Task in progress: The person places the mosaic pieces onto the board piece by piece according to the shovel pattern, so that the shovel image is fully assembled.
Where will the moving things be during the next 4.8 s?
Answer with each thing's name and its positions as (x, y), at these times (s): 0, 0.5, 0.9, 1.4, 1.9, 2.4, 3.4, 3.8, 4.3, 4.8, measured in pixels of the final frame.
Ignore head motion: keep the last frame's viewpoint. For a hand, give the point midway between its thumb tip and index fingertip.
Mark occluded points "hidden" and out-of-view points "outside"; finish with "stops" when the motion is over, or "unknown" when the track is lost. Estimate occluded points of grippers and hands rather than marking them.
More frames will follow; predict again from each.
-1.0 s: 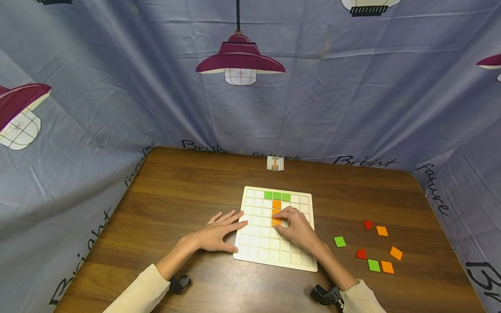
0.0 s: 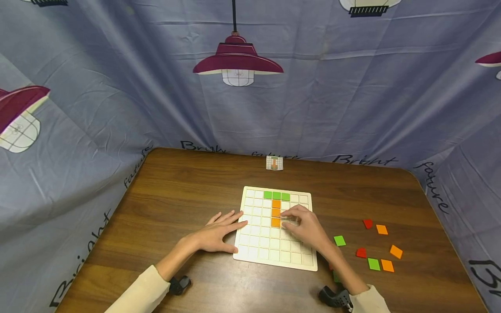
orange square tile: (396, 251) (396, 251) (396, 251) (396, 251) (396, 252) (396, 252) (361, 235) (320, 231) (288, 232) (279, 232)
right hand: (287, 221) (340, 221) (384, 233) (407, 250) (406, 251) (404, 251) (366, 236) (325, 233) (293, 234) (283, 233)

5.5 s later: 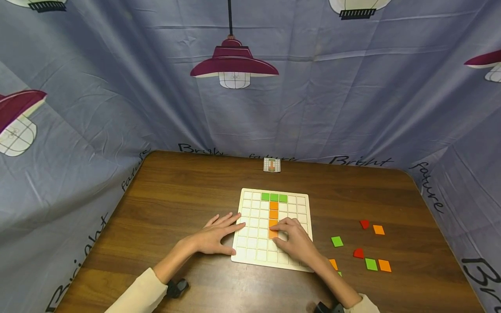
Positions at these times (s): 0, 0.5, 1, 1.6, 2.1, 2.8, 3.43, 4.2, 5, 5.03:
orange square tile: (379, 230) (379, 230) (379, 230) (379, 230) (379, 230) (379, 229) (374, 224) (305, 232) (284, 235) (284, 235)
right hand: (277, 236) (277, 236) (298, 226) (354, 215) (387, 226) (384, 229) (380, 225) (311, 233) (289, 237) (289, 237)

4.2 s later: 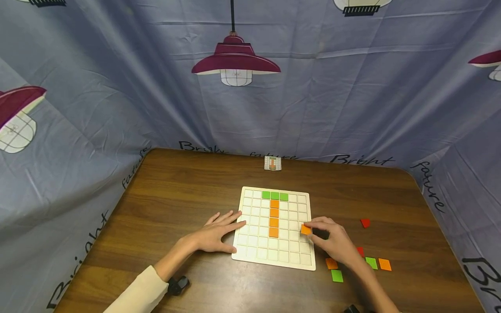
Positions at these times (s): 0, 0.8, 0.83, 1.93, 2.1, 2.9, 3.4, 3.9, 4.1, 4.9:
orange square tile: (306, 230) (285, 234) stops
right hand: (312, 232) (290, 235) (289, 235) (289, 234) (295, 233) (381, 250) (398, 270) (395, 269) (394, 268) (390, 265)

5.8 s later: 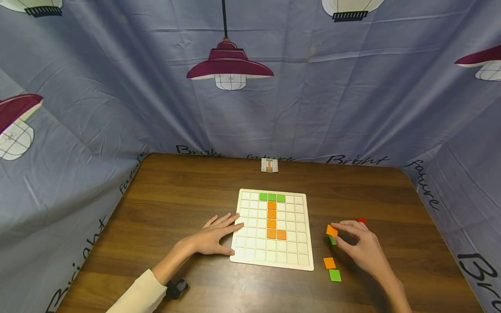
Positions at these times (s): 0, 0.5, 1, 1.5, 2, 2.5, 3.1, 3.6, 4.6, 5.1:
orange square tile: (332, 231) (286, 226) (266, 231) (262, 233) stops
right hand: (338, 233) (292, 228) (271, 231) (267, 233) (266, 234) (273, 230) (326, 238) (335, 258) (330, 260) (331, 260)

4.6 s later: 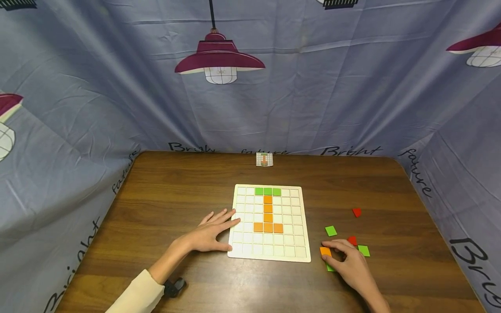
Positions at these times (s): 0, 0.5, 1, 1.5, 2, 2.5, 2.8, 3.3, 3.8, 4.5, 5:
orange square tile: (326, 252) (326, 251) (319, 246) (287, 241) (273, 240) (268, 238) stops
right hand: (327, 252) (327, 252) (322, 249) (290, 244) (275, 241) (271, 240) (271, 240) (274, 240) (314, 249) (333, 267) (328, 263)

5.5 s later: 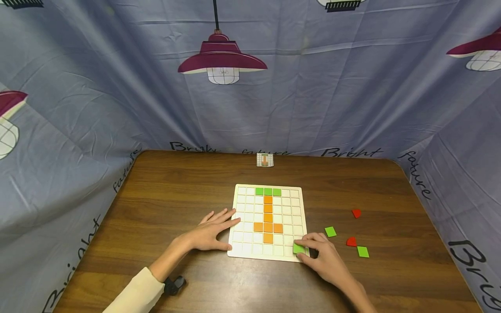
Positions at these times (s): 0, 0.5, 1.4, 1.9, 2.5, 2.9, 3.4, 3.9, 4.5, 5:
green square tile: (299, 249) (283, 243) (278, 239) (279, 239) (279, 239) (279, 239) (279, 239) (279, 239) hidden hidden
green square tile: (330, 231) (330, 231) (330, 231) (330, 231) (330, 231) (330, 231) (331, 232) (313, 227) (272, 231) (261, 238)
right hand: (302, 250) (287, 244) (281, 240) (282, 240) (318, 231) (332, 233) (333, 232) (316, 229) (274, 233) (263, 240)

